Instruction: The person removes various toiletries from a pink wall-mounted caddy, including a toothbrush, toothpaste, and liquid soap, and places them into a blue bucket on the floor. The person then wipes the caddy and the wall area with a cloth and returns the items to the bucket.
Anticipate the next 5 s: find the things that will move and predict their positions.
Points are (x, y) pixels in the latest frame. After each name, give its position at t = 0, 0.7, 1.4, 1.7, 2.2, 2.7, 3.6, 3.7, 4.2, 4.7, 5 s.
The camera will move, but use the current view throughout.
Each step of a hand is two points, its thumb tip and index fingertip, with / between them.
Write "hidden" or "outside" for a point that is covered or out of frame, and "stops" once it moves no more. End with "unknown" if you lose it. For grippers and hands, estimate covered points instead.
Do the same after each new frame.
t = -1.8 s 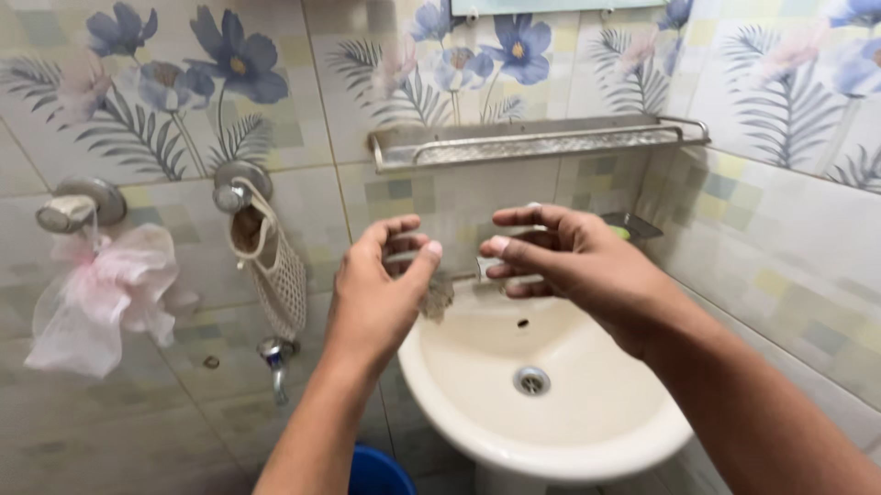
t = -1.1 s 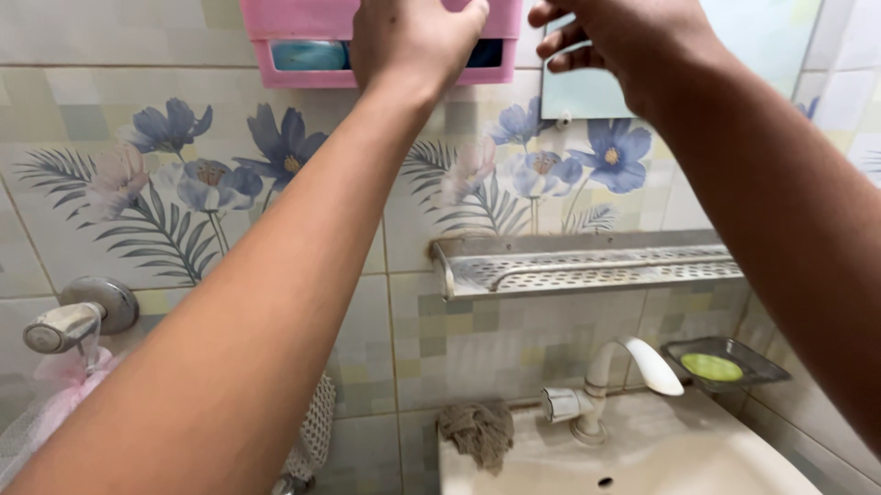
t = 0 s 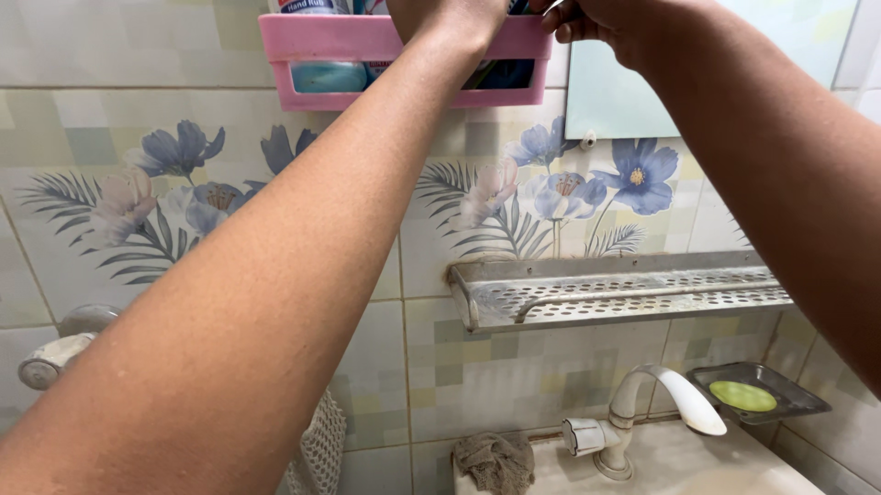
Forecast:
grey razor with white head: hidden outside outside (699, 139) outside hidden hidden hidden hidden hidden hidden
left hand: outside outside outside (738, 199)/(619, 173) unknown
right hand: outside/(534, 0) outside outside (780, 75)/(664, 119) outside unknown

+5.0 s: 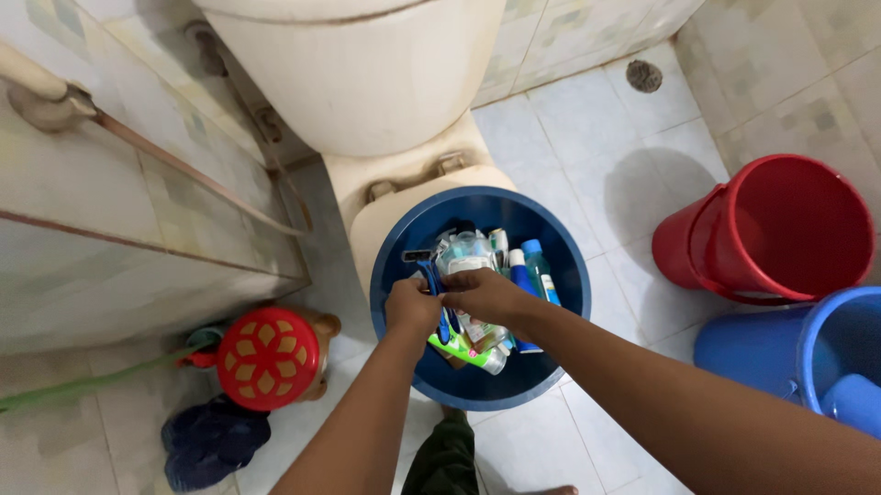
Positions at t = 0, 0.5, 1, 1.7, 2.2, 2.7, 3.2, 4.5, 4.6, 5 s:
blue razor with black head: (432, 286) (424, 278) (432, 256) (409, 295) (409, 295) hidden hidden hidden hidden hidden
left hand: (443, 296)/(437, 291) (425, 281)/(426, 280) (427, 284)/(429, 268) (489, 341)/(495, 330) (747, 481)/(748, 465) outside outside unknown
right hand: (441, 301)/(440, 286) (431, 287)/(425, 280) (436, 299)/(429, 294) (540, 346)/(527, 334) outside/(783, 462) outside outside unknown

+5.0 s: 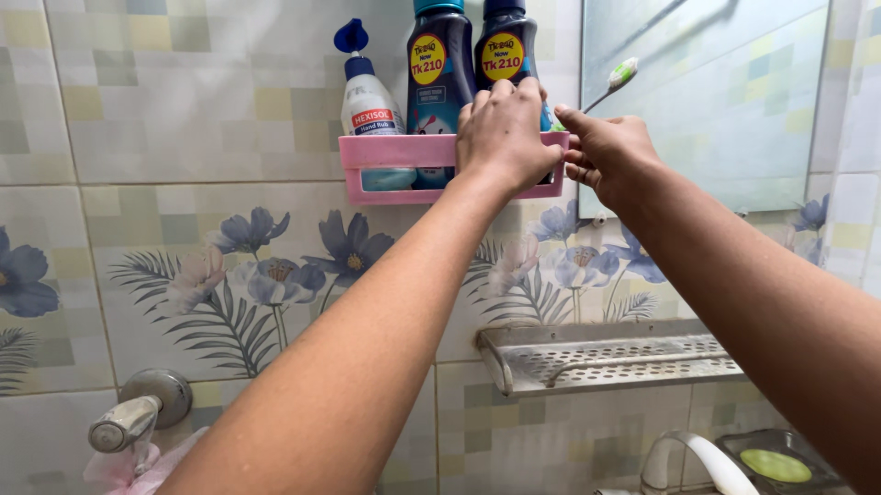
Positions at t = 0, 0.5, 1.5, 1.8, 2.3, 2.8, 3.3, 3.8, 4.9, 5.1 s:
green and grey toothbrush: (562, 124) (568, 99) (557, 163) (474, 190) (429, 129) (434, 85) (430, 87) (440, 86) (656, 326) outside
Surf Excel bottle with navy cap: (508, 76) (508, 76) (508, 76) (508, 76) (508, 76) (512, 81) (529, 47) outside hidden hidden
left hand: (557, 147)/(537, 100) (549, 127)/(541, 80) (547, 176)/(540, 180) (464, 221)/(481, 229) (429, 151)/(453, 154) (431, 108)/(454, 112) (428, 116)/(454, 117) (440, 117)/(466, 119) (582, 368)/(601, 358) outside/(643, 494)
right hand: (560, 108)/(560, 134) (577, 79)/(575, 96) (574, 133)/(555, 161) (536, 156)/(529, 174) (509, 98)/(556, 75) (499, 114)/(526, 98) (513, 78)/(540, 54) outside (837, 469)/(749, 350) outside/(808, 462)

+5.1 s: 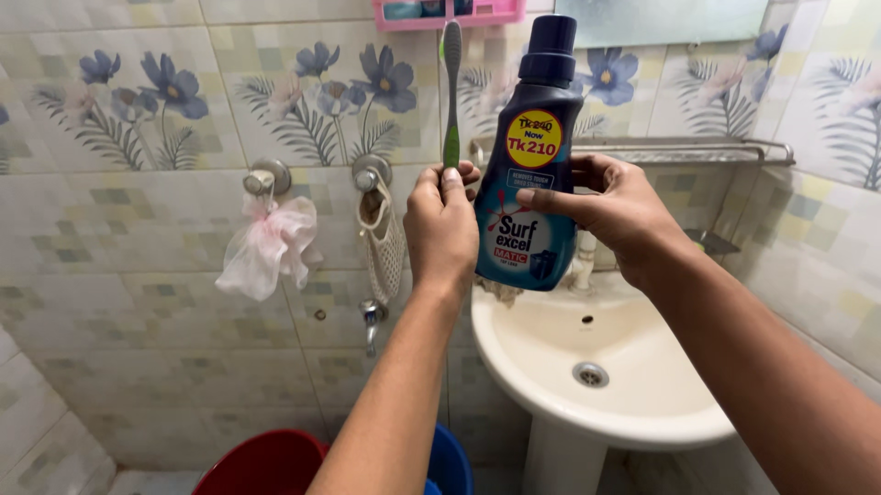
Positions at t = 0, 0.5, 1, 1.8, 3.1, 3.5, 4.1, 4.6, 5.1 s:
green and grey toothbrush: (452, 144) (430, 279) (373, 414) outside outside outside outside outside outside
Surf Excel bottle with navy cap: (531, 165) (512, 300) (465, 403) outside outside outside outside outside outside
left hand: (449, 167)/(469, 173) (428, 299)/(453, 300) (370, 446)/(399, 438) outside outside outside outside outside outside
right hand: (527, 201)/(541, 170) (514, 319)/(520, 296) (469, 425)/(480, 387) outside outside outside outside outside outside

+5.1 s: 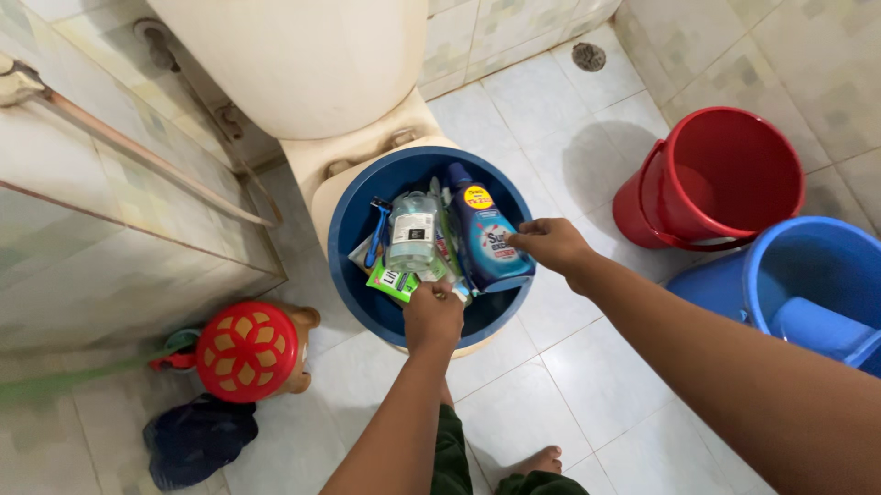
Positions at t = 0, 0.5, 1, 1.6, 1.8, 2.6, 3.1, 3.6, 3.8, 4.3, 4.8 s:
left hand: (452, 295)/(450, 291) (503, 338)/(504, 330) (694, 409)/(692, 397) outside outside outside unknown
right hand: (507, 241)/(524, 234) (569, 282)/(572, 275) outside/(841, 392) outside outside unknown

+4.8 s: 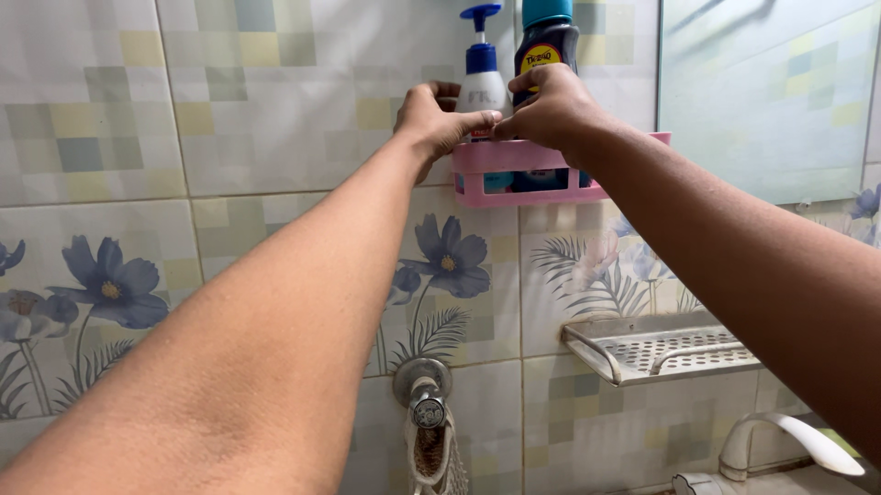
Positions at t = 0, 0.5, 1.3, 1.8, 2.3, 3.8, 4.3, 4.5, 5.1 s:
Hexisol hand rub bottle with blue pump: (485, 110) (494, 53) (597, 83) (822, 338) outside hidden hidden hidden hidden
left hand: (497, 118)/(461, 94) (515, 68)/(476, 17) (615, 120)/(551, 36) (842, 387)/(697, 271) outside unknown
right hand: (495, 138)/(515, 89) (506, 77)/(528, 39) (591, 141)/(628, 72) (816, 412)/(771, 306) outside unknown

